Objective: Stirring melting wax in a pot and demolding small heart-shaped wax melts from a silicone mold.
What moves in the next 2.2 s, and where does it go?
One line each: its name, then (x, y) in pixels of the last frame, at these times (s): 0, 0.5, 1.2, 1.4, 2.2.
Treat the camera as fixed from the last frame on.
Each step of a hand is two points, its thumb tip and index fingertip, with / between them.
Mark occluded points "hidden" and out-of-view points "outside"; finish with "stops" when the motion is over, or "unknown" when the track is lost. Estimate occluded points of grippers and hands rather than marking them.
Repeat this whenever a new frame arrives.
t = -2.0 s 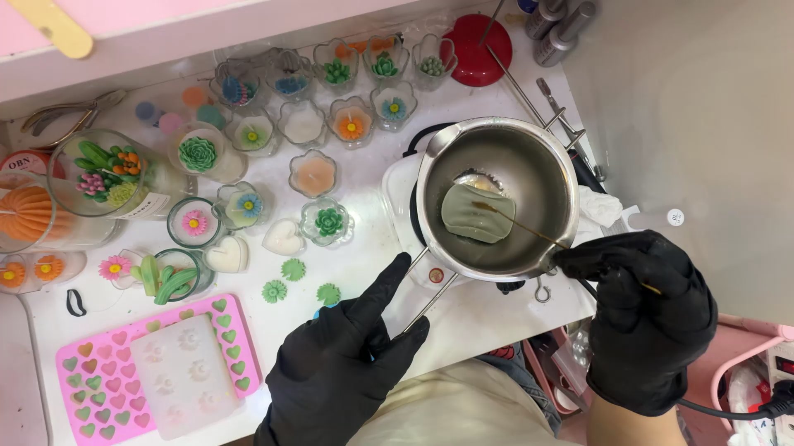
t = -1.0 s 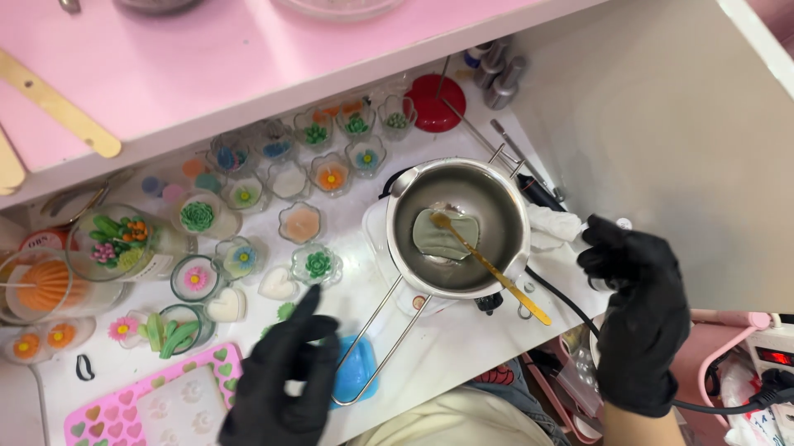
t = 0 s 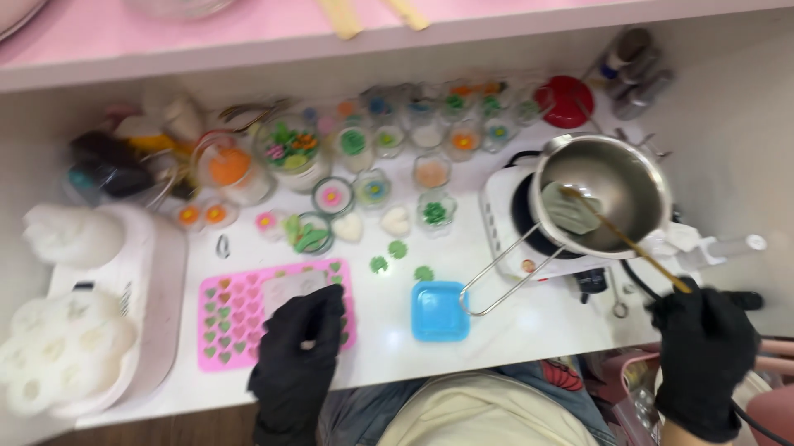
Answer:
blue square silicone mold: (440, 311) (425, 320) (456, 302) (456, 301) (478, 286)
translucent white silicone mold: (293, 295) (293, 295) (293, 314) (281, 327) (373, 352)
left hand: (338, 311)/(336, 294) (400, 330)/(397, 308) (345, 340)/(260, 298) (319, 344)/(242, 314) (334, 344)/(276, 317)
right hand: (673, 296)/(663, 310) (453, 350)/(444, 305) (477, 329)/(474, 317) (483, 331)/(478, 313) (510, 317)/(501, 296)

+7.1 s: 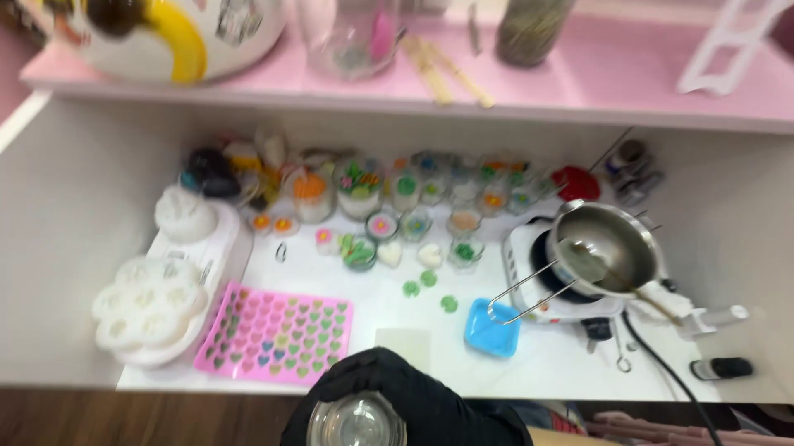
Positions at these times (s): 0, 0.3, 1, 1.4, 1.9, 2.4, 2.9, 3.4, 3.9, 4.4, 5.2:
pink silicone heart mold: (275, 336) (275, 336) (275, 336) (275, 336) (275, 336) (275, 336) (276, 362) (249, 381) (268, 382) (309, 390) (306, 393)
clear glass jar: (356, 431) (348, 444) (382, 313) (364, 313) (330, 318) stops
round glass jar lid: (357, 421) (348, 427) (437, 271) (429, 323) (292, 328) (272, 297) stops
right hand: (357, 442)/(336, 390) outside/(335, 398) (470, 271)/(452, 250) (452, 308)/(423, 299) (373, 409)/(348, 374) (404, 404)/(381, 397) (406, 416)/(386, 407) (397, 407)/(378, 398) (383, 360)/(362, 349) (404, 373)/(403, 370) (390, 384)/(386, 373)

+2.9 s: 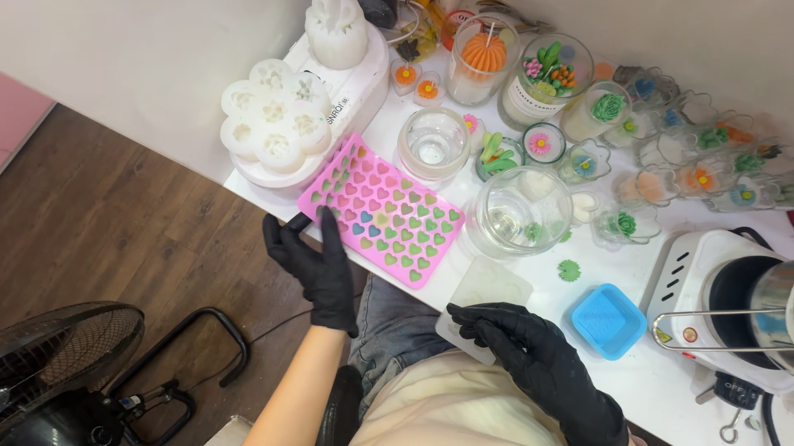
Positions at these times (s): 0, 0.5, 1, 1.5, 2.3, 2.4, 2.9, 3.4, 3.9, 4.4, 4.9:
pink silicone heart mold: (382, 212) (366, 222) (388, 237) (412, 262) (403, 261) (402, 258) (402, 250) (400, 243) stops
small green wax heart: hidden hidden hidden (476, 300) (478, 283) (478, 281) (472, 280) (465, 281) (457, 280) stops
small green wax heart: hidden hidden hidden (420, 330) (399, 331) (400, 327) (398, 317) (385, 314) (376, 313) stops
left hand: (337, 218)/(307, 216) (314, 231)/(317, 212) (319, 225)/(353, 196) (354, 241)/(389, 225) (465, 336)/(460, 302) (457, 314)/(453, 292) (454, 307)/(439, 281) (449, 301)/(441, 286) (440, 295)/(440, 286) (438, 297)/(433, 294) (440, 293)/(438, 294)
right hand: (484, 335)/(465, 314) (481, 323)/(462, 302) (496, 275)/(472, 248) (496, 292)/(493, 287) (484, 297)/(480, 283) (482, 299)/(483, 281) (475, 304)/(483, 261) (474, 295)/(476, 271) (472, 293)/(462, 293) (475, 293)/(467, 298) (467, 295)/(458, 292)

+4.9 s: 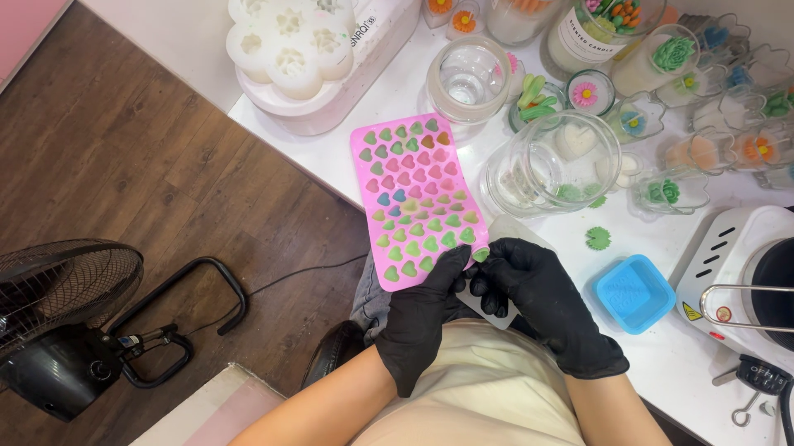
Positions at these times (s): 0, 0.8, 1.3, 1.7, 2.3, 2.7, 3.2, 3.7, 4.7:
pink silicone heart mold: (418, 202) (428, 198) (425, 197) (424, 193) (422, 192) (416, 190) (413, 189) (418, 185) (419, 180)
small green wax heart: (480, 254) (492, 246) (534, 237) (574, 228) hidden hidden hidden hidden hidden
small green wax heart: hidden hidden hidden hidden (475, 246) (475, 245) (486, 250) (580, 214) hidden
small green wax heart: (391, 274) (407, 270) (401, 266) (401, 263) (409, 268) (409, 270) (415, 270) (408, 262) (430, 261)
left hand: (459, 260)/(457, 261) (470, 267)/(471, 243) (468, 263)/(469, 244) (460, 246)/(455, 232) (455, 256)/(447, 233) (455, 256)/(448, 233) (460, 257)/(453, 238) (453, 250)/(442, 221) (452, 253)/(456, 238)
right hand: (487, 264)/(477, 260) (494, 270)/(493, 245) (494, 258)/(489, 240) (551, 239)/(558, 215) (486, 266)/(489, 236) (479, 266)/(485, 231) (478, 268)/(476, 232) (559, 228)/(572, 190) (474, 260)/(485, 216)

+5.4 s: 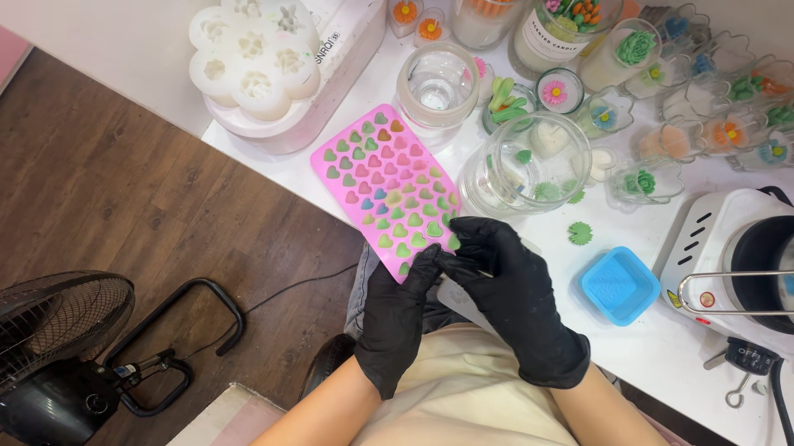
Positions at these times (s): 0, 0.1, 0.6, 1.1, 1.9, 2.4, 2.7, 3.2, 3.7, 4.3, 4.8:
small green wax heart: (454, 243) (462, 243) (489, 235) hidden hidden hidden hidden hidden hidden hidden hidden
small green wax heart: hidden hidden hidden (430, 250) (441, 249) (445, 248) (455, 242) (565, 161) hidden hidden hidden
small green wax heart: hidden hidden hidden hidden hidden hidden hidden (435, 258) (435, 256) (442, 253) (461, 245)
left hand: (428, 261)/(428, 240) (427, 261)/(425, 237) (423, 259)/(420, 236) (409, 261)/(415, 245) (421, 261)/(420, 239) (422, 263)/(425, 236) (432, 263)/(426, 235) (413, 272)/(418, 253) (413, 268)/(417, 256) (423, 268)/(423, 249) (426, 264)/(425, 246)
right hand: (444, 264)/(461, 227) (441, 267)/(457, 229) (479, 245)/(483, 219) (532, 198)/(543, 169) (437, 268)/(439, 227) (440, 271)/(442, 227) (445, 267)/(447, 229) (544, 189)/(571, 141) (436, 284)/(436, 238) (441, 276)/(442, 231) (453, 267)/(454, 233)

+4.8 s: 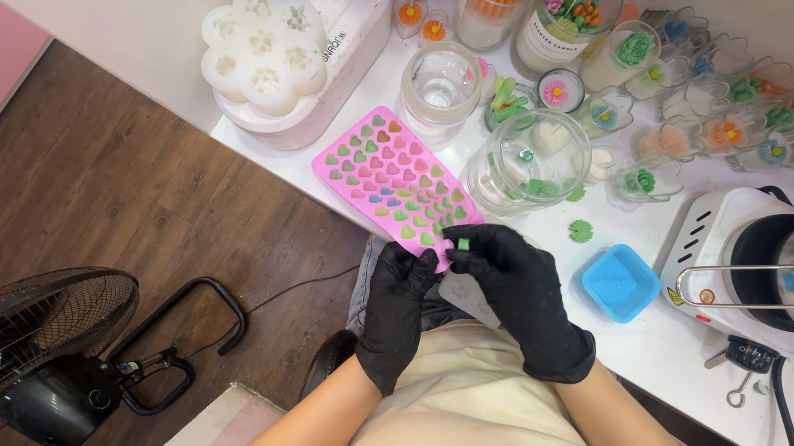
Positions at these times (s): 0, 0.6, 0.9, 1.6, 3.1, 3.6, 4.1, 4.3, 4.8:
pink silicone heart mold: (395, 186) (397, 189) (395, 186) (395, 184) (392, 193) (386, 197) (396, 200) (400, 201) (405, 200)
left hand: (428, 263)/(428, 245) (411, 264)/(408, 266) (418, 269)/(415, 264) (419, 264)/(417, 259) (395, 258)/(404, 252) (385, 259)/(387, 246) (381, 251)/(394, 229) (383, 251)/(398, 227) (386, 250)/(401, 228)
right hand: (456, 266)/(456, 233) (464, 264)/(463, 232) (440, 279)/(439, 241) (439, 284)/(441, 242) (516, 225)/(520, 197) (473, 261)/(459, 230) (466, 260)/(473, 236) (474, 265)/(476, 240) (474, 269)/(468, 246)

